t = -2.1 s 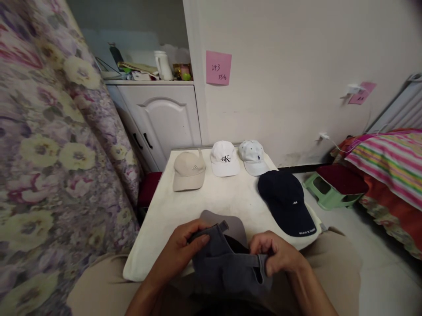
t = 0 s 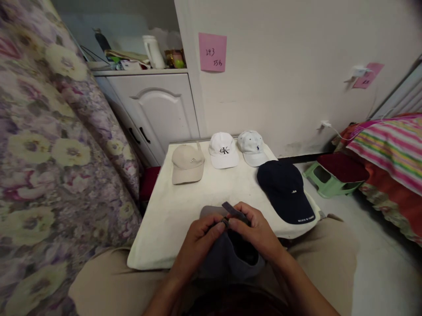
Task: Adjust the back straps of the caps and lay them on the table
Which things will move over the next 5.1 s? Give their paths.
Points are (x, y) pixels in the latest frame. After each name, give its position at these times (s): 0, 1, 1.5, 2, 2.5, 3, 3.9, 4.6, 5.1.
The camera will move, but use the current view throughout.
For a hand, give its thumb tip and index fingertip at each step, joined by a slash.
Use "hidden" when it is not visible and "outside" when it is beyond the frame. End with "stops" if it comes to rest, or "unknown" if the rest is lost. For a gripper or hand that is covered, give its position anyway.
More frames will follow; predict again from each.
left hand: (225, 224)/(229, 232) (224, 226)/(227, 236) (227, 225)/(226, 236) (229, 227)/(225, 234) (230, 229)/(226, 237) (229, 233)/(227, 239) (230, 233)/(228, 239) (231, 232)/(221, 235) (228, 228)/(225, 237)
right hand: (229, 220)/(231, 222) (237, 210)/(239, 220) (234, 212)/(237, 221) (233, 221)/(238, 227) (234, 223)/(236, 227) (236, 230)/(236, 228) (236, 232)/(230, 225) (230, 240)/(228, 228) (230, 240)/(227, 228)

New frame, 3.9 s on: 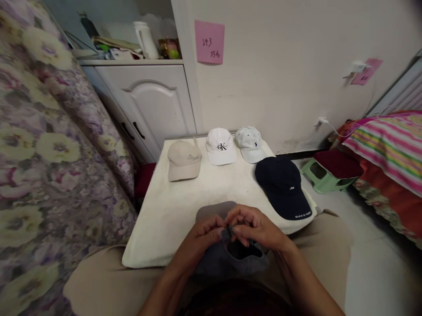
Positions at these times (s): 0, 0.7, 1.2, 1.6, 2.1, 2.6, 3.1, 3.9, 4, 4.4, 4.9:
grey baseball cap with 'Always' lettering: (228, 248) (228, 247) (227, 248) (227, 246) (225, 246) (224, 246) (222, 246) (222, 241) (221, 241) (218, 240) (218, 245)
left hand: (228, 231)/(226, 237) (228, 230)/(218, 233) (225, 226)/(222, 235) (223, 227)/(215, 235) (217, 222)/(216, 226) (217, 225)/(213, 229) (217, 222)/(213, 226) (214, 230)/(217, 230) (211, 226)/(216, 226) (216, 225)/(217, 224) (217, 224)/(215, 226)
right hand: (234, 231)/(228, 223) (228, 238)/(225, 226) (228, 238)/(225, 226) (229, 237)/(226, 226) (234, 233)/(229, 217) (235, 218)/(232, 215) (222, 228)/(222, 221) (226, 224)/(226, 214) (224, 225)/(223, 215) (222, 223)/(221, 216) (218, 227)/(215, 224)

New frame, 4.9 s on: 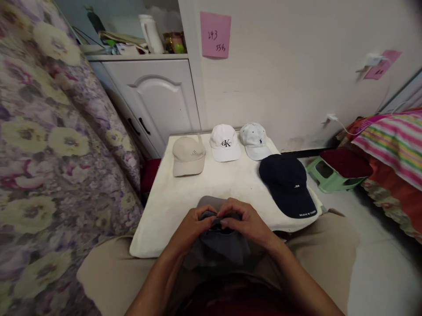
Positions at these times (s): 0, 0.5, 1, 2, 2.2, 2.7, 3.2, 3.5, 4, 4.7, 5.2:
left hand: (220, 219)/(218, 221) (221, 221)/(219, 219) (222, 222)/(217, 215) (222, 224)/(218, 216) (222, 225)/(219, 219) (222, 223)/(222, 214) (224, 223)/(224, 214) (225, 223)/(225, 215) (226, 225)/(226, 217) (230, 228)/(230, 220) (222, 219)/(221, 214)
right hand: (221, 222)/(219, 218) (221, 217)/(224, 213) (222, 215)/(224, 213) (221, 211)/(225, 212) (222, 209)/(226, 209) (225, 207)/(228, 211) (228, 214)/(233, 216) (229, 216)/(233, 218) (228, 219)/(232, 219) (228, 218)/(231, 219) (223, 226)/(221, 211)

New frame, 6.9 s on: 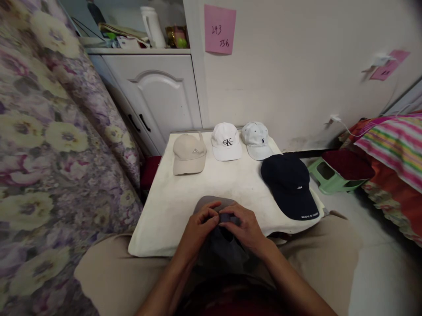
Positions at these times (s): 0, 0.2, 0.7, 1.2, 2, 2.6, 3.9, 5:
grey baseball cap with 'Always' lettering: (221, 239) (220, 238) (220, 239) (221, 240) (226, 242) (225, 230) (226, 198) (225, 200)
left hand: (220, 217)/(219, 223) (215, 216)/(212, 222) (213, 213)/(218, 222) (219, 228)/(219, 233) (223, 232)/(217, 248) unknown
right hand: (221, 223)/(219, 214) (223, 221)/(222, 213) (222, 225)/(219, 215) (229, 224)/(230, 218) (232, 242)/(230, 232) (249, 200)/(245, 194) (241, 176)/(235, 175) (248, 171)/(237, 170)

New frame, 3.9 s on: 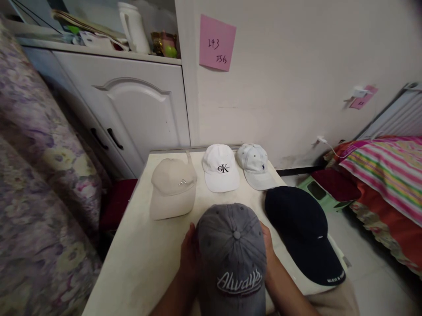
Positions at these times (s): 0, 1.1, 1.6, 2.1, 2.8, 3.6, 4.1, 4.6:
grey baseball cap with 'Always' lettering: (232, 262) (232, 268) (231, 268) (231, 267) (231, 264) (231, 282) (236, 290) (245, 259)
left hand: (198, 223)/(210, 226) (199, 225)/(216, 218) (195, 226)/(200, 218) (192, 234)/(190, 225) (204, 217)/(217, 213) (201, 227)/(210, 215) (204, 223)/(216, 221) unknown
right hand: (248, 219)/(239, 219) (257, 213)/(242, 212) (253, 211)/(240, 215) unknown

